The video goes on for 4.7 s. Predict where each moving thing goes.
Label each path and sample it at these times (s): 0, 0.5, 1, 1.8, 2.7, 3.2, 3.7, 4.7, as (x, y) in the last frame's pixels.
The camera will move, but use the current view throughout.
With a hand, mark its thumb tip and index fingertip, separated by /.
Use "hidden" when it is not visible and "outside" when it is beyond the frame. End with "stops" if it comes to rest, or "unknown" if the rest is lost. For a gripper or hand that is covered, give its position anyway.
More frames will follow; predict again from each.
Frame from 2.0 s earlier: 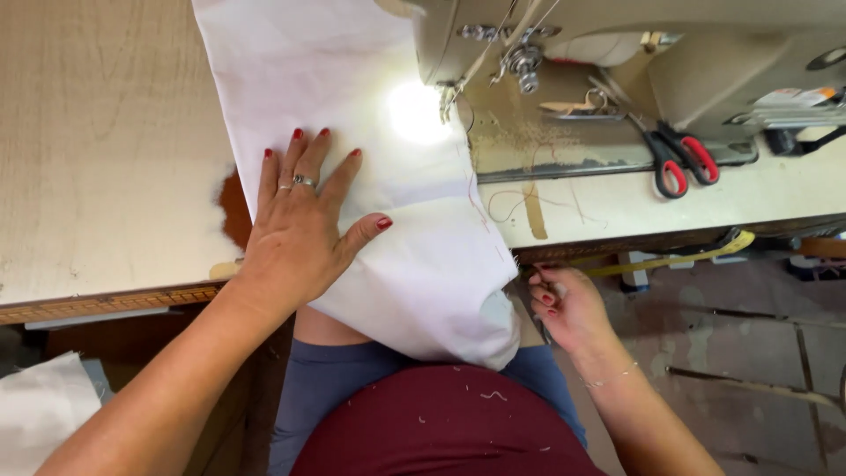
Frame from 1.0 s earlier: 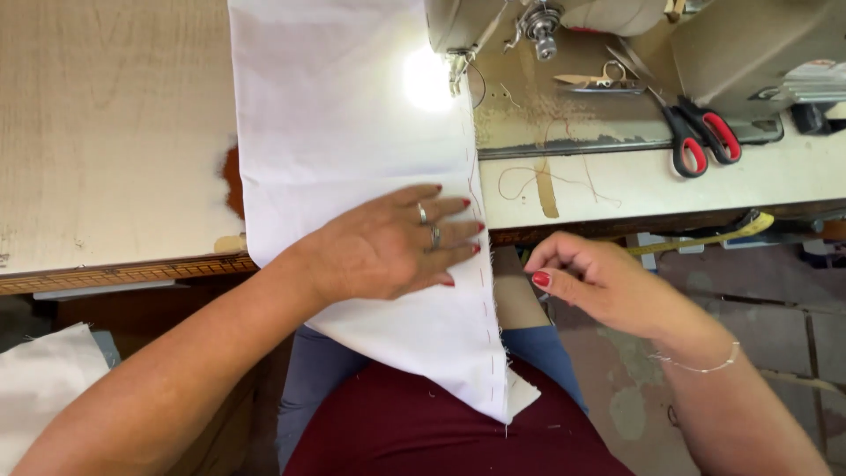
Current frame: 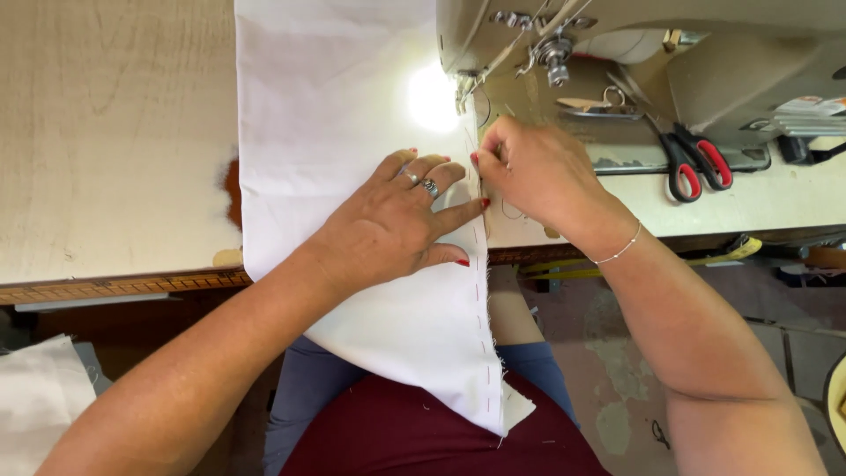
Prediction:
white fabric piece with basted edge: (364, 192) (369, 183) (363, 185) (366, 190) (360, 190) (362, 187) (359, 193) (375, 216)
small white chalk-like piece: hidden (550, 144) (542, 133) (541, 135) (498, 141) (472, 145) hidden hidden
left hand: (468, 257)/(480, 199) (467, 247)/(460, 184) (465, 243)/(463, 188) (465, 244)/(463, 186) (469, 243)/(467, 184) (466, 244)/(466, 184) (455, 272)/(470, 193) (383, 256)/(356, 177)
right hand: (484, 155)/(494, 164) (554, 154)/(538, 133) (635, 128)/(608, 95) (554, 139)/(554, 124) (483, 153)/(475, 166) (481, 138)/(473, 147) (504, 158)/(490, 154) (500, 326)/(498, 330)

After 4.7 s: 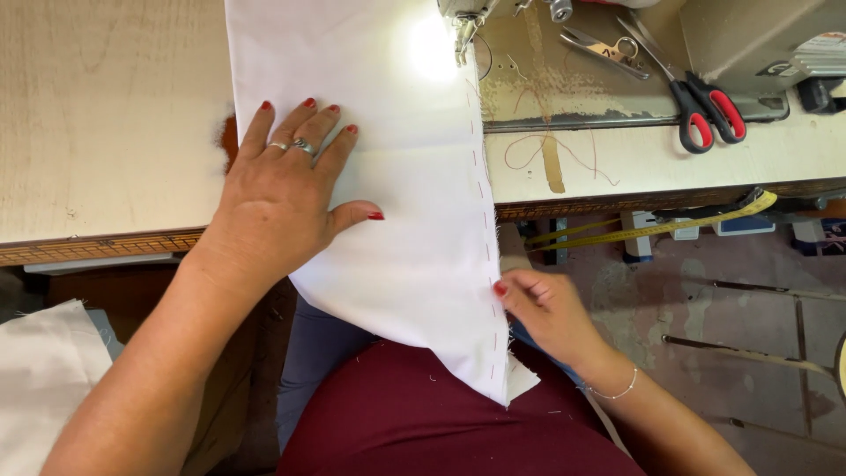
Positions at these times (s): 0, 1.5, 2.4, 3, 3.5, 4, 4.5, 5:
white fabric piece with basted edge: (370, 172) (363, 165) (361, 160) (363, 156) (361, 139) (362, 140) (363, 135) (362, 133)
small white chalk-like piece: hidden hidden (532, 70) hidden hidden hidden hidden (534, 99)
left hand: (379, 211)/(349, 129) (456, 200)/(456, 105) (450, 208)/(453, 126) (450, 211)/(454, 122) (448, 174)/(448, 95) (444, 173)/(453, 132) (455, 205)/(451, 132) (456, 204)/(451, 132)
right hand: (501, 283)/(499, 288) (514, 94)/(483, 91) (546, 84)/(530, 56) (461, 146)/(470, 120) (468, 114)/(473, 94) (472, 153)/(483, 153) (469, 150)/(470, 141) (504, 111)/(509, 66)

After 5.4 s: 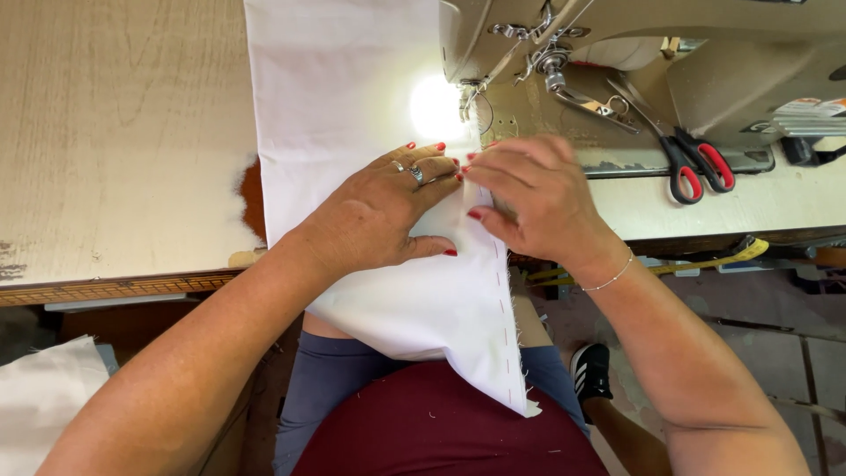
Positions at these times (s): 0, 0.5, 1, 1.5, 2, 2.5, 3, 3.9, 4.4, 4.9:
white fabric piece with basted edge: (377, 185) (381, 181) (371, 151) (374, 148) (376, 162) (386, 193) (386, 191) (380, 174) (374, 159) (376, 185)
left hand: (463, 249)/(459, 181) (463, 247)/(460, 178) (472, 205)/(465, 144) (477, 244)/(471, 164) (446, 214)/(449, 137) (413, 225)/(378, 144) (432, 228)/(414, 166) (466, 270)/(485, 184) (455, 215)/(479, 139) (462, 342)/(448, 264)
right hand: (467, 203)/(472, 173) (469, 204)/(473, 177) (471, 205)/(478, 174) (476, 196)/(482, 175) (495, 195)/(491, 162) (486, 313)/(495, 327) (490, 328)/(487, 338) (494, 305)/(490, 320) (485, 261)/(484, 289) (493, 268)/(492, 294)

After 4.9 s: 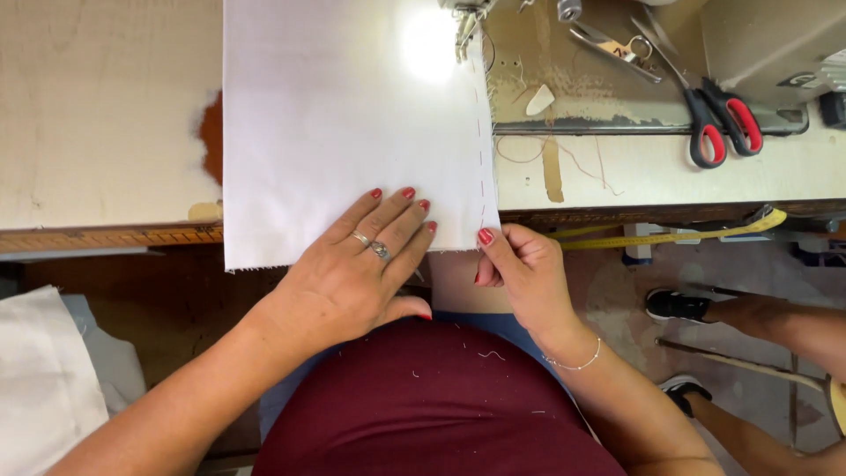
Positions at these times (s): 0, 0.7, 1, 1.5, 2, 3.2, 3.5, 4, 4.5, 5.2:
white fabric piece with basted edge: (354, 132) (356, 149) (357, 145) (359, 145) (356, 116) (362, 112) (372, 107) (355, 129) stops
left hand: (443, 312)/(432, 227) (416, 242)/(404, 243) (416, 245)/(406, 243) (418, 245)/(404, 241) (425, 241)/(410, 228) (449, 233)/(458, 211) (460, 223)/(462, 209) (427, 218)/(440, 211) (424, 225)/(441, 209) (415, 233)/(424, 222)
right hand: (483, 232)/(481, 260) (489, 244)/(477, 255) (490, 246)/(482, 257) (496, 243)/(488, 257) (493, 242)/(483, 257) (684, 218)/(658, 237) (679, 219)/(649, 232) (682, 218)/(650, 225) (709, 230)/(651, 229) (489, 233)/(481, 261)

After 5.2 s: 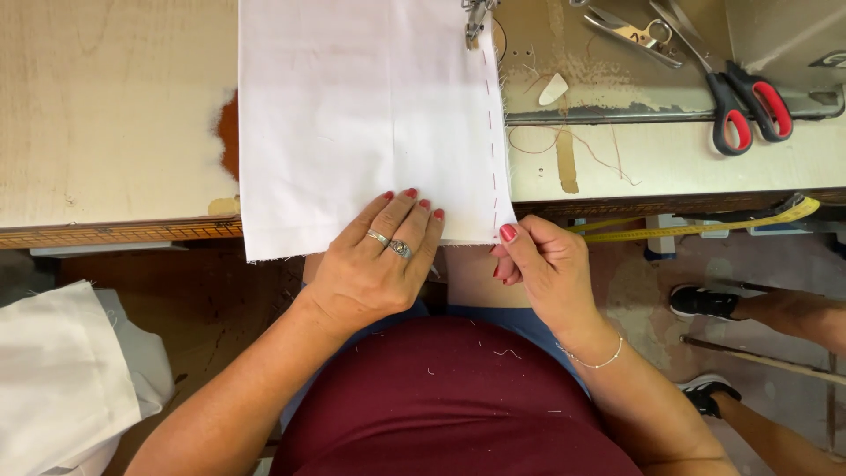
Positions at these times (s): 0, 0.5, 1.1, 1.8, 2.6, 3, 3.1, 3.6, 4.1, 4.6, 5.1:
white fabric piece with basted edge: (373, 126) (369, 130) (369, 85) (368, 93) (366, 77) (366, 41) (367, 32) (367, 23) stops
left hand: (429, 226)/(439, 215) (434, 235)/(433, 220) (428, 233)/(435, 219) (456, 211)/(444, 201) (448, 177)/(446, 88) (446, 125)/(446, 36) (445, 111)/(445, 22) (456, 153)/(466, 108) (455, 186)/(465, 111) (459, 206)/(472, 111) (459, 203)/(473, 102)
right hand: (504, 226)/(496, 254) (506, 226)/(495, 256) (505, 228)/(491, 253) (488, 215)/(488, 217) (506, 180)/(495, 191) (503, 126)/(499, 143) (499, 114)/(498, 130) (509, 109)/(494, 105) (484, 147)/(491, 107) (484, 148)/(496, 105) (479, 148)/(495, 94)

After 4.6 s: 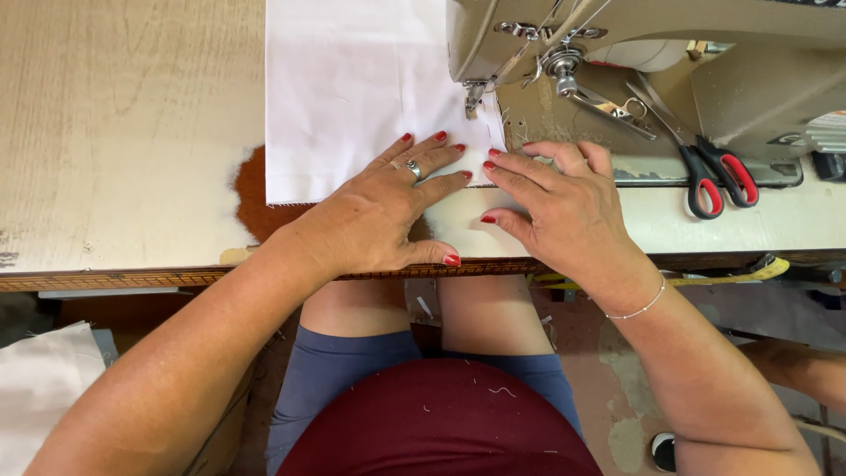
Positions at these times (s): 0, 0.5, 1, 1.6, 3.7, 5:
white fabric piece with basted edge: (377, 99) (377, 94) (370, 75) (363, 48) (319, 1) (208, 186)
metal thread snips: (616, 112) (616, 112) (616, 112) (616, 112) (616, 112) (430, 157)
left hand: (457, 261)/(469, 175) (456, 257)/(470, 167) (444, 233)/(467, 148) (430, 175)/(458, 117) (438, 18)/outside (332, 255)/(341, 244)
right hand: (479, 208)/(490, 170) (475, 207)/(489, 161) (472, 207)/(487, 145) (455, 195)/(481, 119) outside/(825, 135) (447, 148)/(441, 147)

